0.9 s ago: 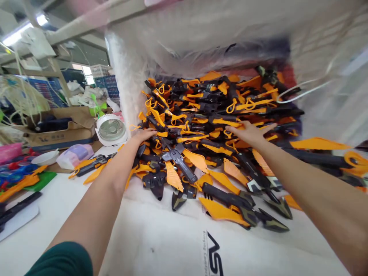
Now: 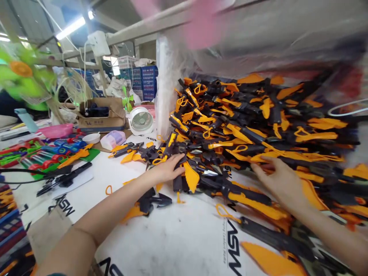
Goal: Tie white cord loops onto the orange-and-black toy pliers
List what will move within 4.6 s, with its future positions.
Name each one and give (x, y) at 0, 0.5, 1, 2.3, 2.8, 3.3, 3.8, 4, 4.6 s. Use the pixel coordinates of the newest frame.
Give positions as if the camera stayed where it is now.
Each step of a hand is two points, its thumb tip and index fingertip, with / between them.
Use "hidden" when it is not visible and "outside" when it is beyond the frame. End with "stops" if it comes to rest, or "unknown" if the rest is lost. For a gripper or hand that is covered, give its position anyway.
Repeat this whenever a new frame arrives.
orange-and-black winged toy: (279, 241) (279, 241) (279, 241) outside hidden hidden outside outside outside
orange-and-black winged toy: (179, 173) (170, 244) (170, 244) (170, 244) (170, 244) (168, 234) (168, 219) stops
orange-and-black winged toy: (128, 151) (128, 151) (136, 152) (121, 181) (122, 180) (116, 183) stops
orange-and-black winged toy: (144, 202) (142, 199) (142, 199) (142, 199) (152, 189) (147, 185) stops
left hand: (184, 168)/(185, 155) (131, 129)/(134, 131) (134, 147)/(133, 146) (119, 201)/(120, 188) (141, 219)/(131, 192) outside outside outside outside
right hand: (253, 164)/(259, 160) (259, 197)/(250, 188) (216, 149)/(222, 135) outside/(303, 235) outside outside unknown

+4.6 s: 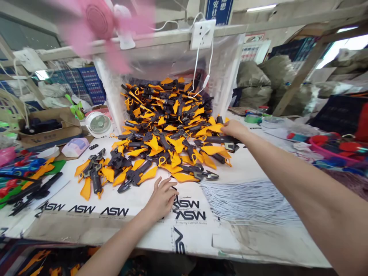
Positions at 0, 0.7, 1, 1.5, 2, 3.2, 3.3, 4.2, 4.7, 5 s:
orange-and-black winged toy: hidden (164, 217) (162, 208) (163, 213) (169, 214) stops
white cord: hidden hidden hidden hidden (233, 233) (210, 264) (210, 264) (214, 267) (216, 270) (174, 259)
left hand: (172, 196)/(181, 196) (157, 212)/(153, 199) (153, 207)/(151, 196) (166, 273)/(159, 265) (175, 270)/(171, 264) (173, 270)/(171, 261) (173, 270)/(172, 262) (174, 271)/(171, 262) (172, 266)/(174, 264) (170, 257)/(172, 267)
right hand: (222, 130)/(221, 130) (205, 224)/(193, 218) (232, 226)/(229, 222) (228, 229)/(228, 230) (227, 233)/(229, 239) (179, 264)/(175, 267) (179, 263)/(175, 265) (177, 264)/(175, 269) (182, 262)/(176, 260) (177, 264)/(172, 255)

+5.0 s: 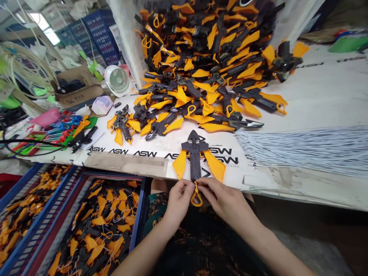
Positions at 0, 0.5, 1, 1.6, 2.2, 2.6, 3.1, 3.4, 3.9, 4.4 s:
white cord: (198, 185) (178, 181) (175, 180) (176, 179) (176, 176) (162, 182) (168, 179) (173, 183) (174, 185) (177, 188)
left hand: (195, 183)/(195, 190) (159, 182)/(162, 189) (172, 181)/(173, 179) (174, 181)/(177, 174) (173, 180)/(179, 177) (148, 186)/(148, 192) (167, 182)/(168, 182) (169, 186)/(175, 183) (175, 184)/(173, 192) (176, 187)/(175, 189)
right hand: (202, 187)/(196, 182) (186, 186)/(178, 178) (184, 173)/(186, 176) (181, 172)/(183, 176) (178, 175)/(174, 171) (180, 180)/(175, 177) (169, 183)/(170, 183) (171, 185)/(174, 188) (176, 184)/(175, 189) (174, 191)/(178, 194)

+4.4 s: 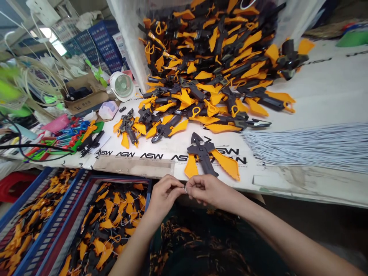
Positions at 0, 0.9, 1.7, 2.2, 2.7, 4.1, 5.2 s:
orange-and-black winged toy: (203, 154) (203, 154) (203, 154) (203, 154) (202, 157) (191, 157) (191, 155)
white cord: (186, 189) (182, 190) (179, 190) (201, 186) (220, 192) (211, 200) (215, 191)
left hand: (185, 188)/(184, 190) (176, 191)/(182, 190) (176, 191)/(177, 183) (165, 197)/(166, 201) (230, 199)/(228, 179) (213, 172)/(210, 175) (215, 173)/(213, 179)
right hand: (183, 192)/(187, 195) (177, 191)/(184, 195) (183, 188)/(186, 195) (190, 195)/(186, 197) (233, 195)/(227, 196) (247, 203)/(235, 192) (249, 194)/(236, 187)

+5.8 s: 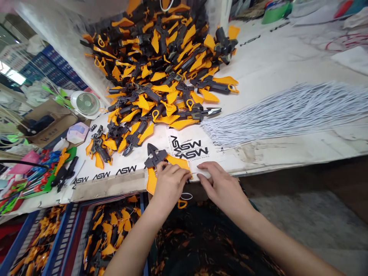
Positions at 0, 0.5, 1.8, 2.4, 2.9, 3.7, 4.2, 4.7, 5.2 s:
white cord: (188, 192) (215, 165) (179, 189) (177, 192) (179, 190) (177, 187) (179, 194) (178, 192) (171, 191)
left hand: (190, 173)/(189, 176) (186, 176)/(190, 175) (176, 196)/(181, 194) (177, 191)/(175, 198) (176, 195)/(178, 199) (172, 200)/(177, 199) (171, 196)/(174, 198) (175, 203)/(177, 198) (164, 182)/(165, 174)
right hand: (200, 173)/(195, 171) (245, 144)/(244, 149) (175, 195)/(182, 196) (179, 192)/(178, 197) (176, 196)/(183, 200) (172, 196)/(178, 202) (178, 198)/(183, 202) (174, 199)/(181, 204) (178, 191)/(173, 185)

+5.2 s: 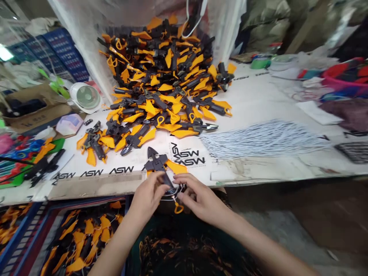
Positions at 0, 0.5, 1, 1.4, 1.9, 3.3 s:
orange-and-black winged toy: (160, 169) (118, 195) hidden hidden hidden hidden
orange-and-black winged toy: (193, 128) (193, 128) (193, 128) (196, 125) (170, 124) (169, 161)
white cord: (173, 192) (136, 224) hidden hidden hidden hidden
white cord: hidden hidden (221, 158) (244, 164) (231, 160) (224, 181)
left hand: (167, 183)/(167, 176) (123, 207)/(112, 195) (109, 221)/(110, 217) (188, 136)/(195, 126) (158, 134)/(160, 133) (177, 196)/(176, 196)
right hand: (181, 192)/(176, 187) (223, 160)/(224, 163) (221, 158)/(218, 157) (226, 170)/(223, 171) (237, 160)/(235, 162) (179, 189)/(179, 193)

